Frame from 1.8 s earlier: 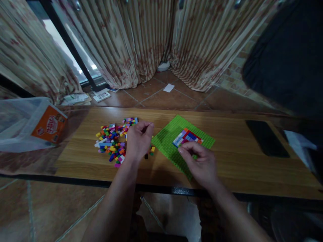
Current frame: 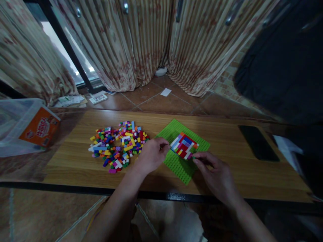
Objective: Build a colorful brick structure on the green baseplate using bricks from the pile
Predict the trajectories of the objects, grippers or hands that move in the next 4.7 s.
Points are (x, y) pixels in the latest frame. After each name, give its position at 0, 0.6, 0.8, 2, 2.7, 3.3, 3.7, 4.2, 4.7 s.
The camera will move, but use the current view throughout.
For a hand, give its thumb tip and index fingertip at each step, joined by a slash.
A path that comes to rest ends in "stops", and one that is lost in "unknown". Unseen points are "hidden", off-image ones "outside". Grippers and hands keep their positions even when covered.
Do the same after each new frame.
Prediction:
green baseplate with brick structure: (181, 149) (181, 149) (181, 149) (179, 147) (188, 154) (183, 152) stops
long light blue brick: (100, 149) (100, 149) (100, 149) (100, 149) (100, 149) (98, 148) (96, 147) (152, 135) (173, 137)
left hand: (168, 147)/(172, 149) (168, 147)/(170, 150) (167, 147)/(170, 151) (172, 150)/(174, 145) (179, 157)/(182, 156) (92, 153)/(101, 147) (94, 153)/(100, 151) (148, 141)/(149, 141) (167, 144)/(171, 145)
right hand: (193, 160)/(191, 158) (189, 161)/(188, 160) (189, 161)/(189, 161) (196, 145)/(196, 141) (199, 140)/(197, 141) (195, 140)/(194, 142) (193, 139)/(191, 142) (183, 140)/(181, 143) (173, 141)/(171, 149)

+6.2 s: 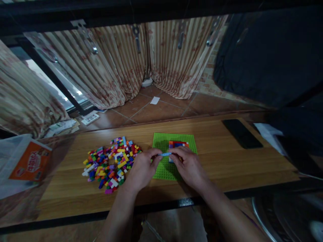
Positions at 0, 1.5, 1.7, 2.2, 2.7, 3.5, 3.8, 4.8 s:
long light blue brick: (166, 155) (142, 160) stops
long yellow brick: hidden (120, 156) (144, 160) (168, 158) (185, 155) (181, 156) stops
left hand: (161, 158)/(165, 157) (123, 164)/(122, 165) (142, 164)/(142, 165) (166, 160)/(168, 161) (167, 160)/(172, 158) (168, 160)/(172, 159) (168, 160)/(172, 159) (162, 160)/(166, 158)
right hand: (170, 155)/(166, 154) (145, 169)/(142, 173) (154, 160)/(151, 158) (171, 159)/(167, 158) (188, 156)/(187, 155) (185, 156)/(185, 152) (184, 151)/(189, 150) (183, 152)/(188, 152)

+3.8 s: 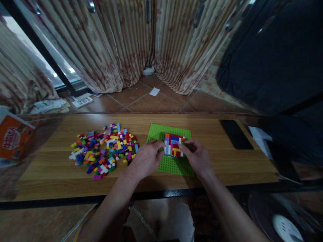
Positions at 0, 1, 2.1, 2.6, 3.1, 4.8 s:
left hand: (162, 152)/(166, 151) (156, 151)/(160, 149) (118, 149)/(121, 141) (116, 148)/(116, 141) (62, 155)/(67, 149) (101, 138)/(103, 138)
right hand: (180, 145)/(184, 144) (178, 146)/(183, 146) (184, 139)/(185, 139) (184, 141)/(185, 140) (183, 142)/(183, 143) (183, 139)/(183, 139)

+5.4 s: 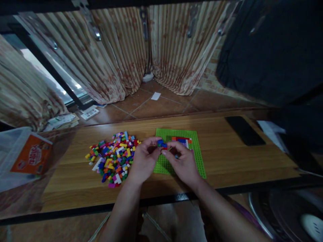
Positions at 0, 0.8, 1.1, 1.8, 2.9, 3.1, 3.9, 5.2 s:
dark blue brick: (162, 144) (161, 146) (161, 145) (148, 142) (156, 156) (167, 162) (184, 152) (184, 152)
dark blue brick: hidden hidden hidden (141, 145) hidden hidden (163, 154) (162, 150)
small red brick: hidden (167, 148) (168, 144) (161, 149) hidden hidden hidden hidden
left hand: (164, 149)/(163, 141) (168, 148)/(166, 150) (169, 147)/(166, 150) (152, 142)/(148, 148) (159, 153)/(153, 162) (170, 157)/(164, 167) (173, 154)/(170, 162) (172, 150)/(172, 152)
right hand: (164, 152)/(164, 149) (167, 149)/(165, 151) (166, 148)/(167, 148) (158, 150)/(158, 151) (158, 159)/(153, 155) (169, 165)/(164, 165) (185, 154)/(184, 154) (188, 153)/(187, 152)

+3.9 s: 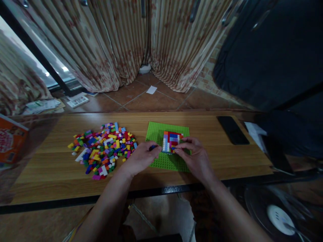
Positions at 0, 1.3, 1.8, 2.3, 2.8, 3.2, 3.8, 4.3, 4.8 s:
dark blue brick: (153, 147) (152, 144) (164, 147) (164, 150) (180, 141) (173, 144) (172, 144) (169, 146) hidden
left hand: (163, 148)/(159, 156) (162, 144)/(163, 146) (169, 154)/(171, 145) (170, 155)/(173, 152) (164, 149)/(165, 151) (164, 152)/(165, 152) (165, 152)/(166, 155) (149, 147)/(151, 145) (123, 142)/(126, 146)
right hand: (175, 149)/(174, 148) (178, 149)/(177, 147) (170, 150)/(166, 144) (168, 151)/(164, 151) (182, 139)/(180, 141) (177, 146)/(173, 145) (175, 147)/(171, 147) (172, 147)/(167, 147) (134, 161)/(132, 163)

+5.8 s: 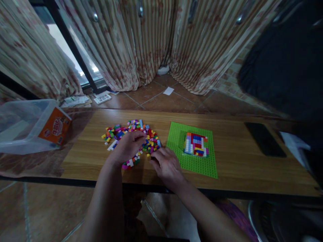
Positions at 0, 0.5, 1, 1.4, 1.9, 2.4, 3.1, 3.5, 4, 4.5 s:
green baseplate with brick structure: (192, 148) (192, 148) (192, 148) (192, 148) (192, 148) (192, 148) (192, 148) (188, 148) (185, 140) (188, 140)
small dark brown brick: (152, 158) (188, 142) (204, 150) (196, 150) (195, 150) (201, 148) (196, 150) hidden hidden hidden
left hand: (147, 140)/(148, 143) (152, 139)/(152, 142) (157, 138)/(159, 141) (158, 139)/(159, 140) (157, 139)/(159, 141) (157, 139)/(158, 142) (157, 138)/(158, 141) (151, 147)/(155, 144) (157, 147)/(159, 143) (159, 145)/(157, 141)
right hand: (151, 160)/(150, 159) (191, 142)/(188, 140) (204, 149)/(202, 145) (197, 151)/(195, 150) (196, 150)/(194, 150) (200, 147)/(200, 145) (197, 147)/(196, 150) (192, 153)/(195, 143) (195, 146)/(189, 136) (214, 139)/(209, 130)

